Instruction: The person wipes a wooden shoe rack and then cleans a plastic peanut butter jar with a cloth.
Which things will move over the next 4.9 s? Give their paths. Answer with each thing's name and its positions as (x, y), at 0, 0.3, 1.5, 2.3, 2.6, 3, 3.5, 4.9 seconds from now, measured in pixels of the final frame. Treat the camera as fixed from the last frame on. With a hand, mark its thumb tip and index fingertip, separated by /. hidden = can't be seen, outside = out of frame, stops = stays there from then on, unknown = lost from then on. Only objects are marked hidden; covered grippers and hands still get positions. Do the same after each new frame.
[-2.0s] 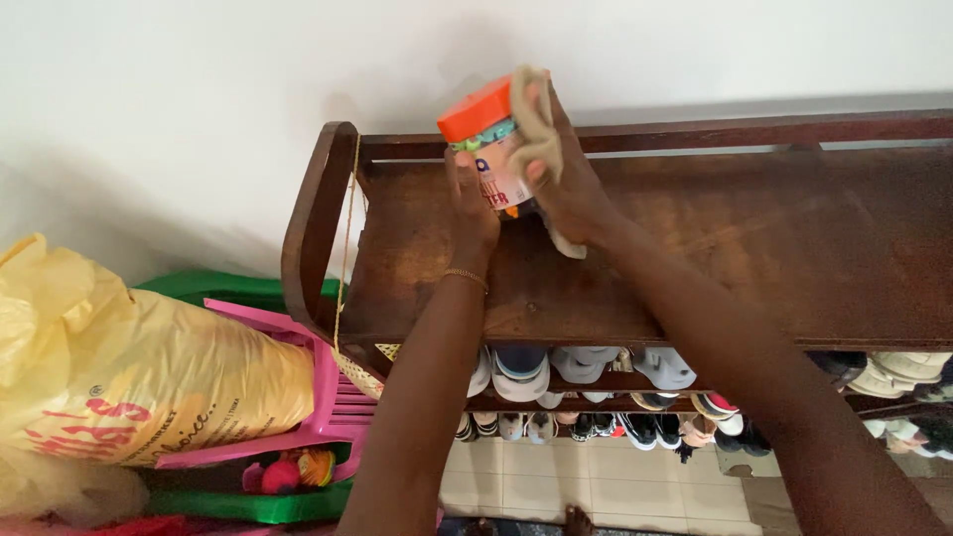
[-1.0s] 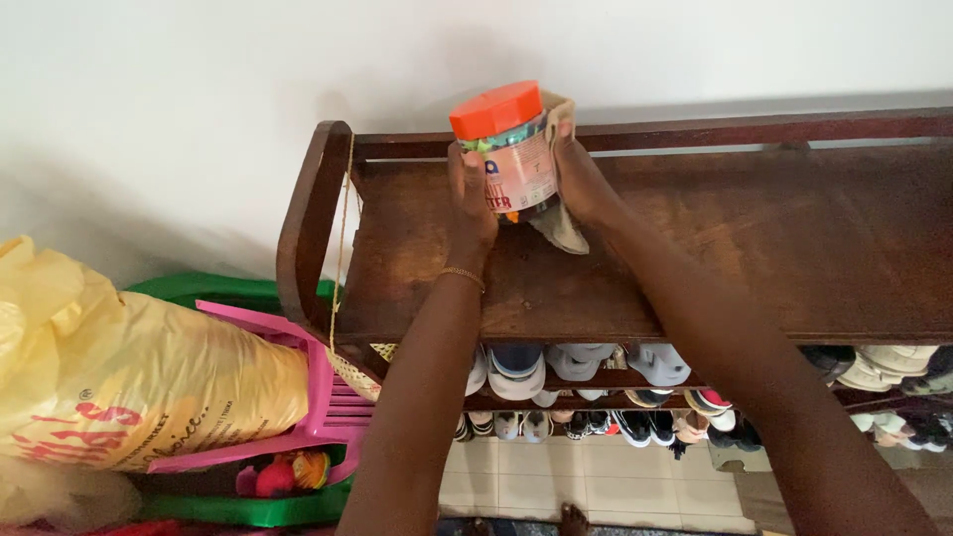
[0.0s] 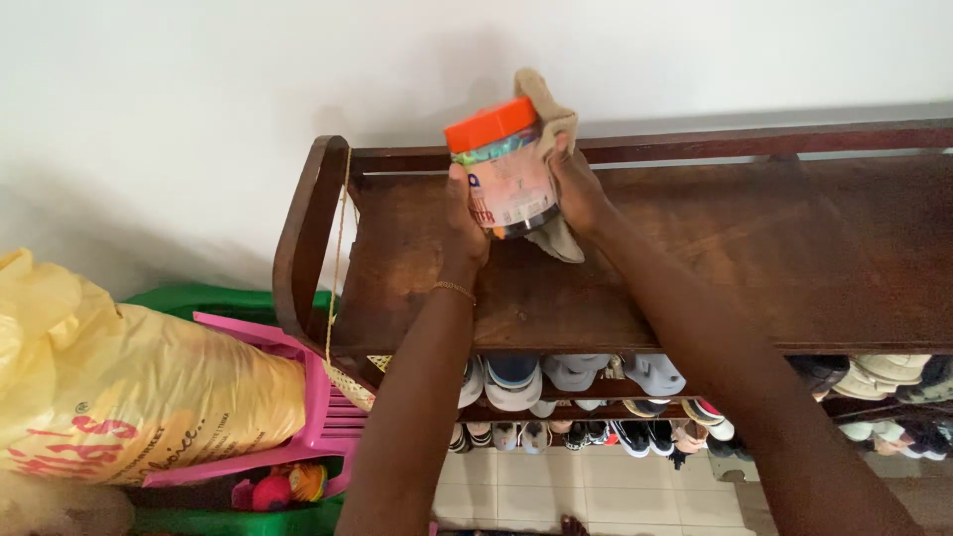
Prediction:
plastic peanut butter jar with orange lid: (503, 168) (495, 161) (507, 155) (523, 167) (499, 157) (470, 146) (524, 176) (526, 164)
beige cloth: (557, 149) (544, 151) (551, 162) (571, 170) (552, 149) (499, 160) (575, 177) (572, 171)
left hand: (452, 170)/(487, 155) (457, 166)/(474, 144) (455, 159)/(472, 149) (510, 185)/(520, 162) (507, 171)/(506, 160) (485, 169)/(481, 160) (504, 201)/(509, 162) (496, 171)/(487, 153)
right hand: (565, 141)/(534, 125) (548, 153)/(525, 115) (529, 163)/(529, 115) (579, 120)/(540, 131) (557, 151)/(545, 104) (508, 193)/(514, 107) (593, 127)/(557, 111) (581, 124)/(536, 131)

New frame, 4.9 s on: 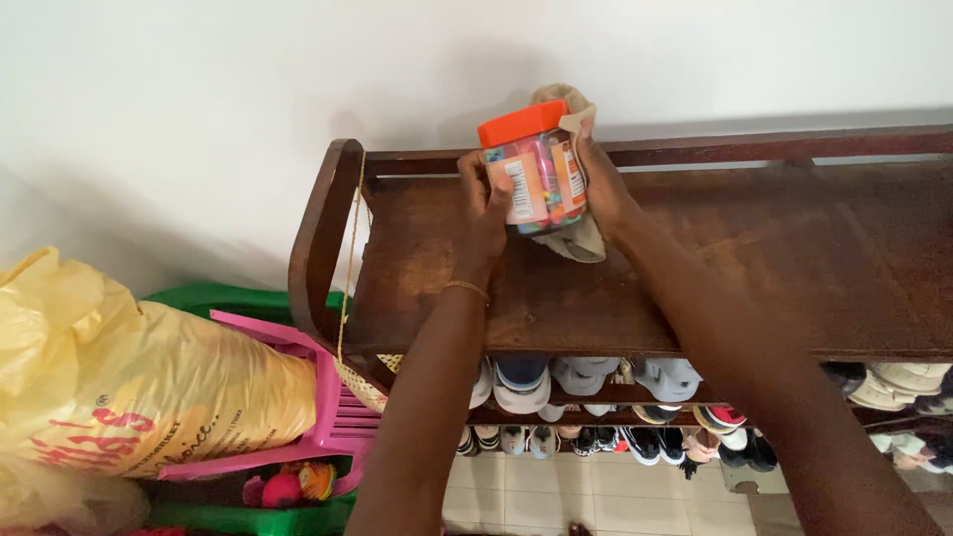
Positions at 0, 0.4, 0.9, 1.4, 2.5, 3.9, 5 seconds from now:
plastic peanut butter jar with orange lid: (533, 168) (526, 165) (547, 193) (488, 156) (468, 159) (550, 140) (557, 129)
beige cloth: (579, 176) (568, 156) (594, 183) (517, 170) (518, 168) (599, 167) (605, 135)
left hand: (504, 175)/(495, 157) (532, 191)/(516, 156) (536, 213)/(536, 179) (513, 183)/(502, 162) (488, 192)/(482, 172) (563, 181)/(545, 111) (560, 150)/(537, 85)
right hand: (588, 129)/(543, 137) (559, 152)/(556, 112) (597, 130)/(567, 125) (539, 189)/(530, 123) (535, 187)/(527, 124) (605, 113)/(576, 95) (593, 114)/(611, 102)

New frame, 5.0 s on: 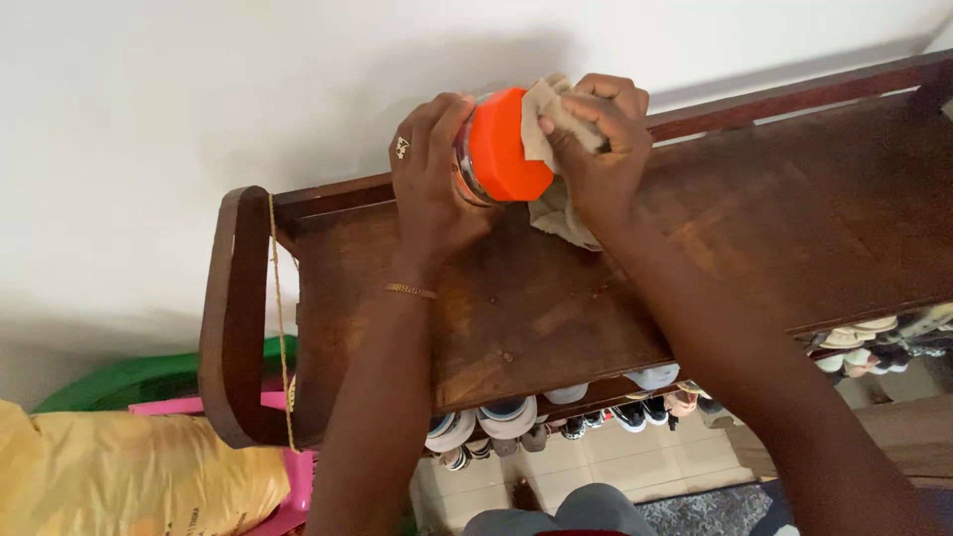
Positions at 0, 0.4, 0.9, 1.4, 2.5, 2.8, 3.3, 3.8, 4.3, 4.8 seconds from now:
plastic peanut butter jar with orange lid: (502, 147) (511, 153) (515, 157) (514, 157) (528, 190) (480, 169) (533, 184) (526, 162) (473, 139) (385, 124)
beige cloth: (557, 141) (561, 131) (558, 128) (558, 127) (552, 139) (522, 162) (567, 148) (580, 151) (545, 145) (461, 201)
left hand: (508, 168)/(469, 100) (504, 178)/(488, 108) (495, 175)/(492, 112) (508, 178)/(486, 109) (526, 201)/(513, 123) (519, 199)/(489, 113) (534, 208)/(516, 123) (547, 230)/(491, 110) (471, 192)/(476, 128) (368, 166)/(422, 122)
right hand: (538, 118)/(557, 103) (550, 107)/(561, 95) (545, 117)/(558, 101) (548, 107)/(551, 99) (563, 106)/(558, 119) (496, 199)/(521, 118) (576, 100)/(558, 124) (600, 116)/(546, 112) (592, 129)/(520, 112) (453, 272)/(450, 166)

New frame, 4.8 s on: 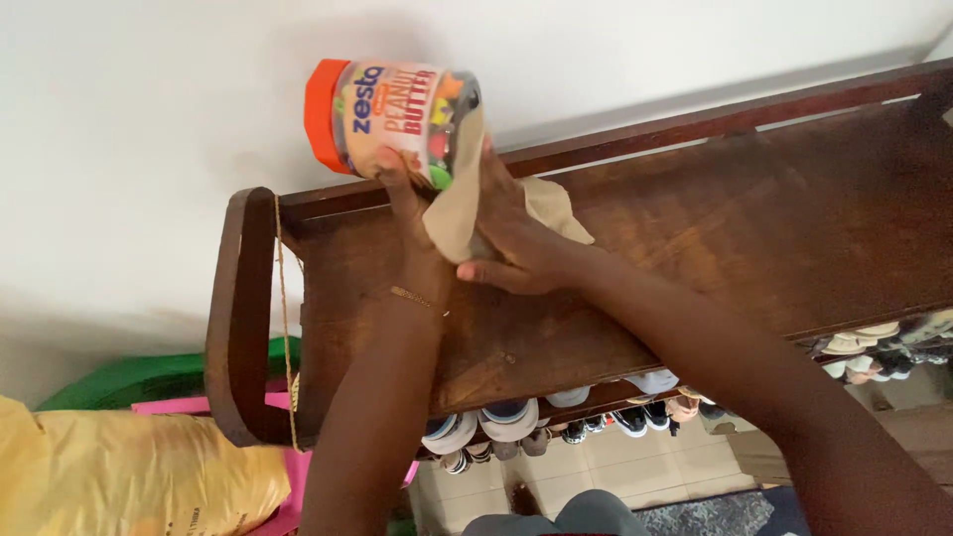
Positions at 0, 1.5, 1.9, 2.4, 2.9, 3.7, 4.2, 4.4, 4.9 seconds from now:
plastic peanut butter jar with orange lid: (393, 124) (436, 120) (405, 122) (407, 123) (436, 122) (487, 130) (462, 124) (470, 120) (514, 148)
beige cloth: (469, 201) (521, 150) (465, 203) (486, 191) (524, 161) (558, 140) (512, 154) (522, 151) (575, 149)
left hand: (377, 166)/(430, 122) (394, 148)/(445, 107) (356, 147)/(415, 107) (361, 150)/(412, 106) (401, 145)/(450, 109) (513, 176)/(477, 122) (481, 177)/(456, 127) (494, 169)/(430, 119) (497, 190)/(488, 120)
right hand: (461, 273)/(459, 166) (513, 178)/(518, 119) (489, 240)/(448, 194) (495, 204)/(482, 167) (540, 190)/(539, 107) (586, 139)/(529, 131) (543, 200)/(502, 126) (556, 174)/(514, 118) (597, 111)/(526, 116)

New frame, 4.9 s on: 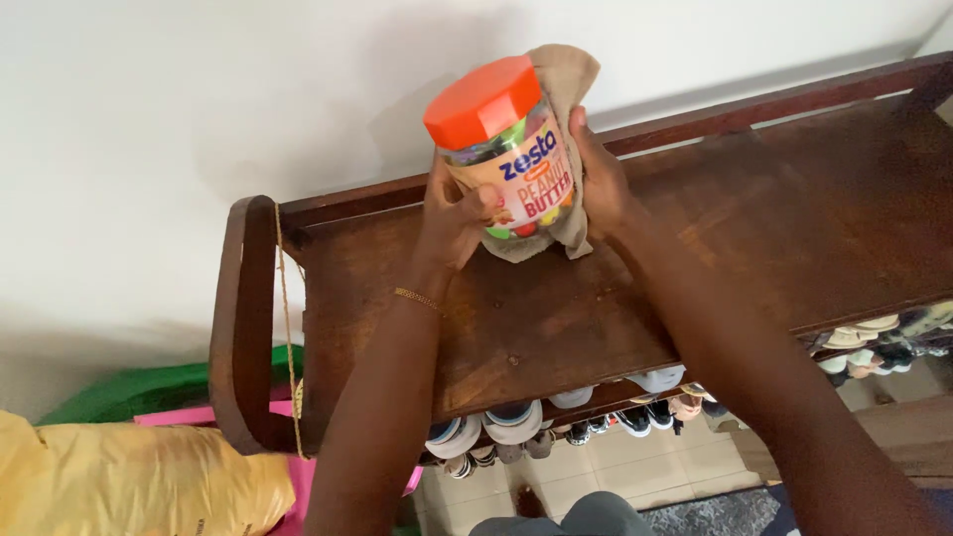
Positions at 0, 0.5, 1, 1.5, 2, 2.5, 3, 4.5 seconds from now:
plastic peanut butter jar with orange lid: (505, 149) (506, 132) (516, 131) (501, 137) (496, 138) (528, 156) (478, 128) (517, 149)
beige cloth: (566, 149) (568, 156) (577, 153) (562, 164) (562, 152) (583, 206) (546, 149) (579, 181)
left hand: (488, 191)/(479, 122) (466, 152)/(455, 106) (507, 171)/(470, 114) (542, 207)/(451, 115) (539, 189)/(453, 120) (538, 209)/(494, 127) (511, 166)/(458, 124) (540, 187)/(508, 152)
right hand: (586, 111)/(516, 117) (591, 103)/(509, 105) (599, 102)/(554, 97) (586, 118)/(528, 115) (579, 130)/(532, 110) (570, 120)/(531, 105) (564, 148)/(515, 139) (598, 105)/(541, 120)

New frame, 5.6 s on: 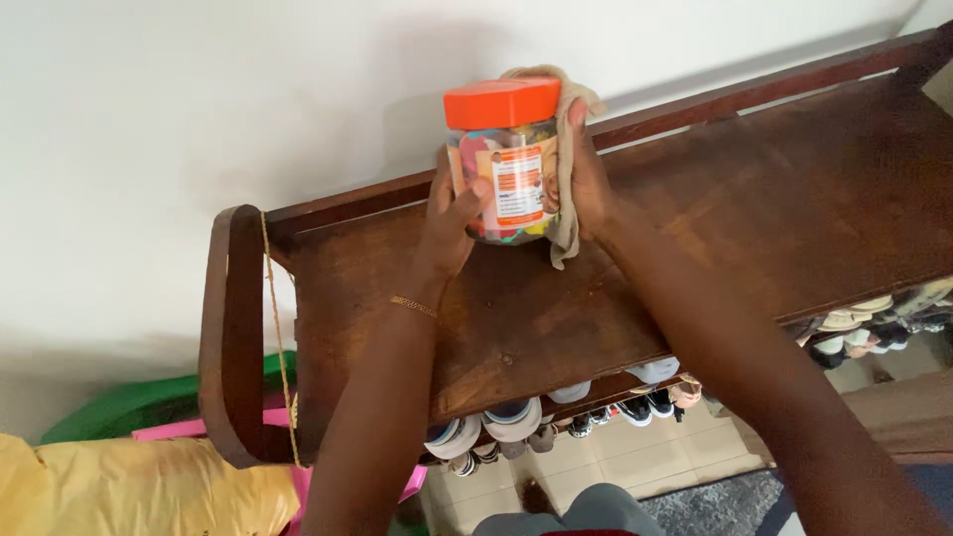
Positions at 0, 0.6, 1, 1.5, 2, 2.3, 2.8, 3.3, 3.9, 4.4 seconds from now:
plastic peanut butter jar with orange lid: (505, 161) (512, 154) (517, 169) (469, 140) (502, 167) (509, 175) (507, 158) (507, 167) (465, 146) (493, 160)
beige cloth: (566, 161) (569, 157) (575, 181) (535, 138) (562, 163) (572, 168) (561, 170) (573, 164) (536, 158) (559, 153)
left hand: (477, 184)/(478, 141) (500, 176)/(482, 142) (528, 198)/(502, 134) (504, 167)/(453, 123) (505, 185)/(486, 129) (482, 199)/(478, 131) (475, 152)/(443, 126) (527, 186)/(489, 147) (493, 163)/(454, 129) (504, 182)/(475, 129)
right hand: (587, 114)/(562, 177) (582, 91)/(538, 101) (586, 92)/(535, 105) (523, 150)/(507, 100) (586, 110)/(508, 105) (591, 98)/(509, 103) (579, 104)/(513, 96) (573, 100)/(539, 103) (525, 156)/(498, 161) (580, 108)/(518, 87)

